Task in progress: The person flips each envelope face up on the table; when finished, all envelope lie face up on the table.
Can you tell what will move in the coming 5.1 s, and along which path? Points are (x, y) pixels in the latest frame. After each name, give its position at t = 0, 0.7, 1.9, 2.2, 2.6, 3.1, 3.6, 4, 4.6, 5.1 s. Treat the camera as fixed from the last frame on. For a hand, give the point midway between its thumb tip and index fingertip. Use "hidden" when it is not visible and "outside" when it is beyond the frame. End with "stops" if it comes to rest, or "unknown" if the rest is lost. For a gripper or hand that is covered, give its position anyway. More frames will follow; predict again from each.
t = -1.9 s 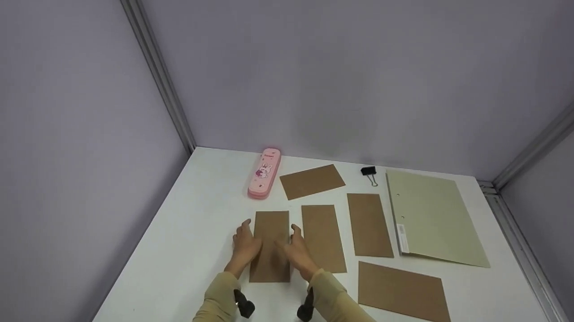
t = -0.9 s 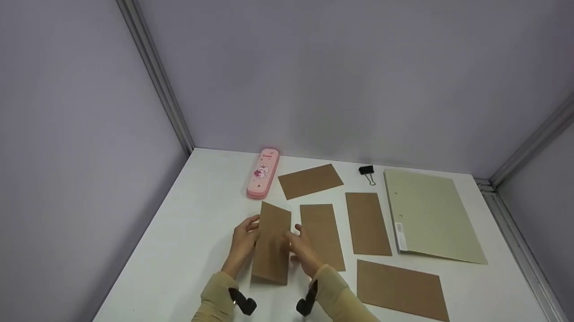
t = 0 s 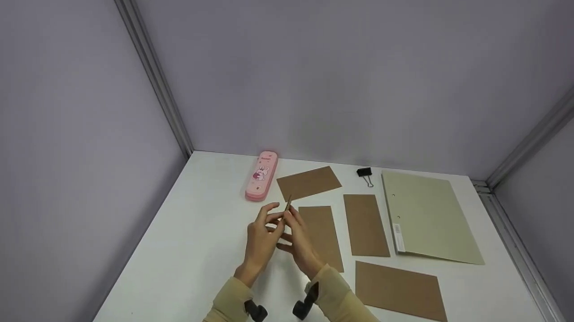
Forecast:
brown paper envelope: (283, 220) (284, 216) (267, 238) stops
left hand: (284, 210) (270, 207) (254, 227) (254, 230) (256, 232) (256, 233) (263, 222) (299, 218) (304, 224) (308, 232)
right hand: (289, 207) (300, 203) (279, 228) (281, 229) (279, 231) (278, 238) (293, 224) (323, 222) (327, 228) (331, 226)

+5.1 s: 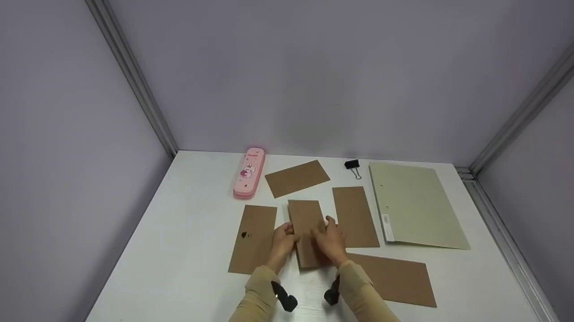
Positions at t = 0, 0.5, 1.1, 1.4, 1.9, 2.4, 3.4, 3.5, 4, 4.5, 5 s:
brown paper envelope: (309, 233) (311, 229) (310, 212) (310, 206) (312, 204) (308, 205) (311, 217) (311, 218) (309, 230) (307, 236) (305, 239)
left hand: (298, 227) (300, 223) (298, 209) (294, 204) (290, 200) (288, 203) (294, 214) (295, 215) (294, 226) (298, 234) (299, 241)
right hand: (321, 220) (324, 215) (325, 203) (327, 197) (336, 195) (328, 205) (326, 221) (326, 221) (325, 229) (322, 236) (314, 241)

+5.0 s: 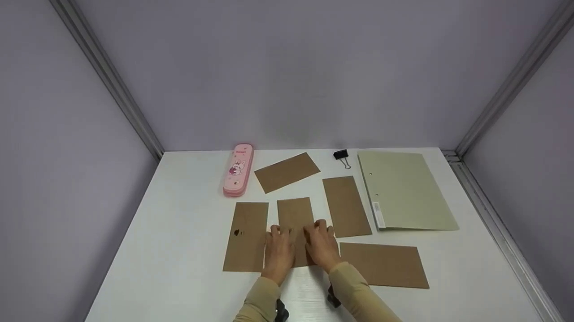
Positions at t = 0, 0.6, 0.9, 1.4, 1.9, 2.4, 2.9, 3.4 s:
brown paper envelope: (346, 206) (346, 206) (346, 206) (345, 207) (343, 202) (344, 191) (346, 184) (350, 183)
left hand: (292, 234) (325, 205) (331, 206) (331, 208) (329, 207) (327, 197) (327, 189) (326, 186)
right hand: (308, 234) (348, 205) (353, 207) (355, 206) (357, 201) (358, 192) (362, 186) (369, 182)

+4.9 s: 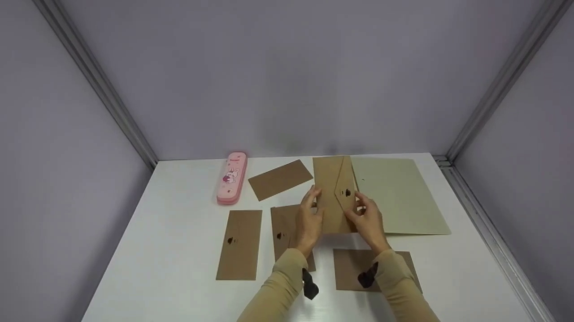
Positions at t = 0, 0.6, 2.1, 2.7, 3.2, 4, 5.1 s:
brown paper envelope: hidden (338, 194) (334, 211) stops
brown paper envelope: (376, 270) (376, 270) (376, 270) (376, 270) (376, 270) (374, 268) (376, 253)

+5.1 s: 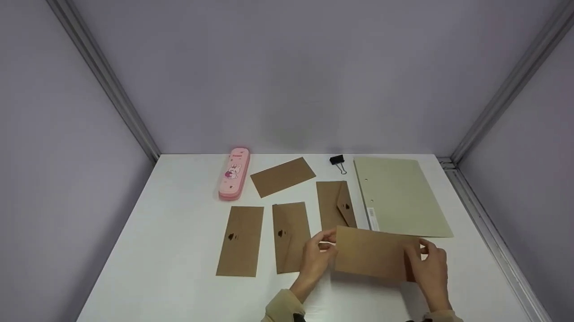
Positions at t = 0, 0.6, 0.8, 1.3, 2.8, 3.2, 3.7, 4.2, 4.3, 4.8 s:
brown paper envelope: (378, 254) (381, 238) (382, 231) (376, 229) (381, 255) (377, 265) (376, 272) stops
left hand: (337, 238) (339, 226) (338, 225) (333, 224) (339, 245) (336, 255) (336, 261) (336, 254) (330, 240) (276, 191)
right hand: (414, 240) (426, 231) (429, 230) (429, 233) (420, 252) (415, 261) (412, 271) unknown

